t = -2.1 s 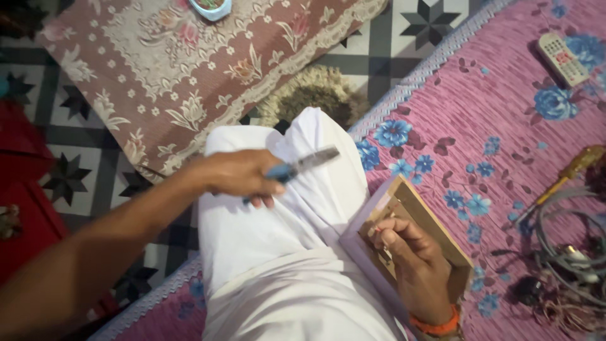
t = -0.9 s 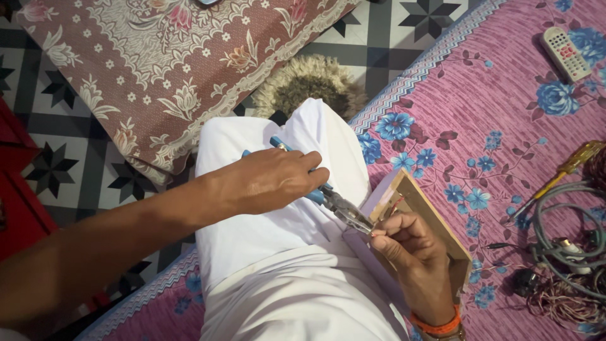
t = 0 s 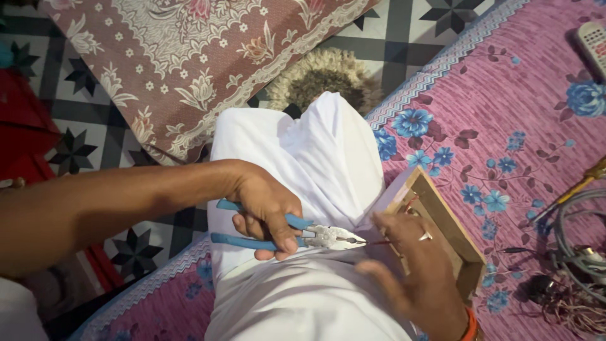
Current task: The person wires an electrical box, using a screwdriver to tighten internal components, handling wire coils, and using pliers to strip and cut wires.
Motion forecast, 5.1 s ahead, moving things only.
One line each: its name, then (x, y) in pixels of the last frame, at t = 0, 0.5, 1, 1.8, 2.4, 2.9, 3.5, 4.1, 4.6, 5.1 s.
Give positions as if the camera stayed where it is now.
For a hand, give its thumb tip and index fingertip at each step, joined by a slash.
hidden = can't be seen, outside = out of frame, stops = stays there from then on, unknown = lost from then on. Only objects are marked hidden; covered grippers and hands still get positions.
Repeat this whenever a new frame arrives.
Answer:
blue-handled pliers: (305, 234) (302, 224) (290, 217) (276, 213) (298, 203) (296, 207) (277, 220) (298, 206) (295, 241) (288, 215)
thin red wire: (377, 242) (362, 235) (348, 228) (359, 227) (360, 225) (358, 224) (355, 229) (359, 225) (354, 232) (364, 227)
left hand: (291, 251)/(274, 257) (276, 261)/(292, 228) (253, 215)/(264, 205) (255, 233)/(264, 213) (264, 199)/(288, 168) (267, 195)/(276, 180) (266, 246)/(279, 223) (267, 201)/(283, 172) (267, 255)/(250, 261) (255, 228)/(263, 212)
right hand: (367, 253)/(382, 218) (305, 247)/(307, 208) (359, 243)/(357, 226) (363, 234)/(374, 230) (365, 232)/(367, 229) (363, 231)/(365, 229) (360, 233)/(364, 234) (364, 232)/(368, 232) (359, 234)/(361, 237) (371, 233)/(371, 234)

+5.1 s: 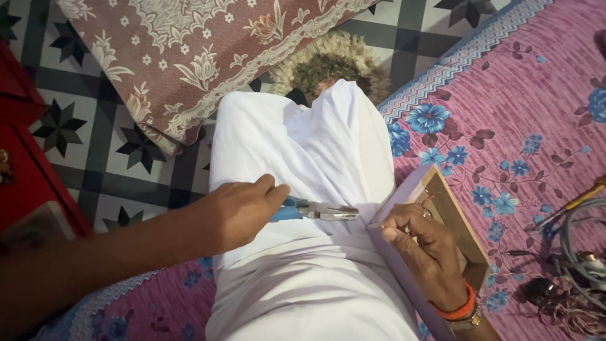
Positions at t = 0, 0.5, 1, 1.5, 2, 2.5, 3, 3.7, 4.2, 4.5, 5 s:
blue-handled pliers: (298, 208) (318, 206) (307, 238) (313, 199) (319, 204) (290, 235) (311, 211) (335, 229) (325, 223) (334, 224) (338, 225)
thin red wire: (380, 225) (379, 224) (374, 232) (379, 224) (380, 224) (374, 226) (382, 223) (394, 219) (394, 208) (391, 204) (396, 199)
left hand: (264, 222)/(272, 205) (281, 199)/(294, 172) (287, 253)/(271, 269) (274, 197)/(294, 167) (284, 193)/(286, 185) (266, 252)/(251, 270) (295, 232)/(293, 223) (313, 255)/(304, 257) (299, 242)/(310, 220) (314, 242)/(320, 219) (323, 247)/(322, 225)
right hand: (387, 232)/(387, 233) (385, 230)/(386, 232) (378, 235)/(382, 237) (383, 232)/(382, 231) (387, 229)/(385, 230) (375, 236)/(380, 233) (397, 236)/(402, 229) (397, 228)/(399, 221) (400, 216)/(398, 215) (396, 216)/(393, 207) (399, 211)/(396, 203)

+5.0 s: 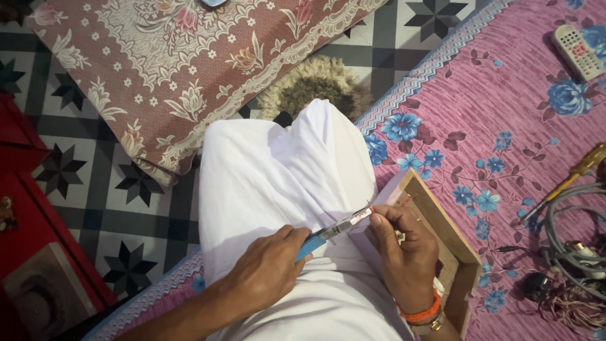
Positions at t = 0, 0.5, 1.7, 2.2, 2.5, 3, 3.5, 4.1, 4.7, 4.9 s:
blue-handled pliers: (320, 237) (321, 235) (315, 231) (319, 234) (324, 242) (329, 258) (318, 216) (318, 208) (329, 224) (332, 221)
thin red wire: (372, 208) (371, 207) (370, 206) (374, 212) (377, 213) (389, 223) (382, 228) (389, 217) stops
left hand: (306, 260)/(305, 238) (309, 258)/(303, 243) (303, 248)/(294, 236) (298, 250)/(301, 235) (314, 261)/(304, 256) (316, 265)/(316, 291) (317, 238)/(321, 253) (310, 245)/(317, 239) (305, 256)/(314, 251) (302, 250)/(311, 239)
right hand: (376, 219)/(373, 212) (373, 216)/(372, 208) (377, 214)/(373, 205) (376, 216)/(374, 217) (380, 216)/(378, 215) (393, 224)/(397, 223) (391, 235)/(396, 217) (394, 223)/(402, 210) (402, 222)/(401, 213) (392, 226)/(402, 224)

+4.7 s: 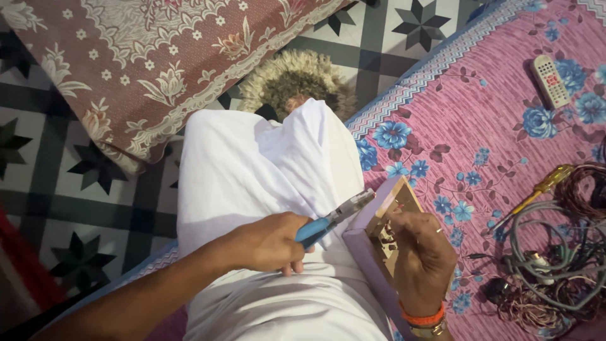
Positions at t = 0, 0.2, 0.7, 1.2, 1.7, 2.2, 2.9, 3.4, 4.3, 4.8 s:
blue-handled pliers: (324, 224) (327, 221) (331, 222) (334, 221) (332, 235) (319, 274) (328, 253) (332, 259) (331, 250) (332, 260)
thin red wire: (386, 219) (390, 219) (391, 244) (391, 251) (393, 254) (384, 260) (391, 252) (390, 246) stops
left hand: (300, 256)/(307, 251) (296, 250)/(305, 238) (300, 221)/(326, 203) (308, 212)/(328, 201) (312, 225)/(314, 220) (305, 284)/(293, 314) (307, 273)/(312, 257) (312, 273)/(303, 264) (311, 270)/(311, 253) (318, 278)/(301, 274)
right hand: (398, 226)/(399, 217) (390, 229)/(402, 229) (386, 248)/(394, 252) (382, 256)/(397, 255) (382, 265)/(393, 266) (372, 273)/(385, 276) (385, 266)/(394, 263) (394, 245)/(399, 249) (394, 246)/(397, 251) (392, 246)/(392, 248)

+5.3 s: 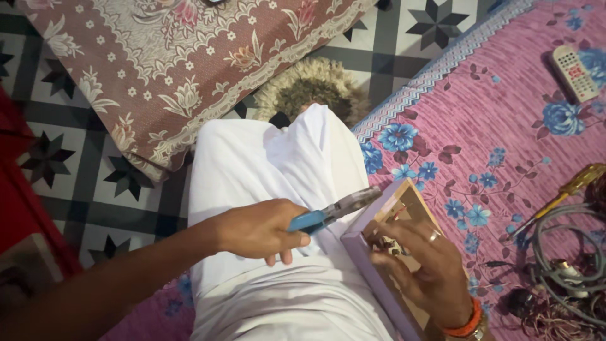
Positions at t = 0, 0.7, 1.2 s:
blue-handled pliers: (324, 217) (323, 195) (321, 232)
left hand: (309, 245)/(307, 248) (281, 205)/(306, 171) (292, 253)/(303, 235)
right hand: (380, 263)/(395, 227) (381, 227)/(372, 198) (369, 253)/(377, 243)

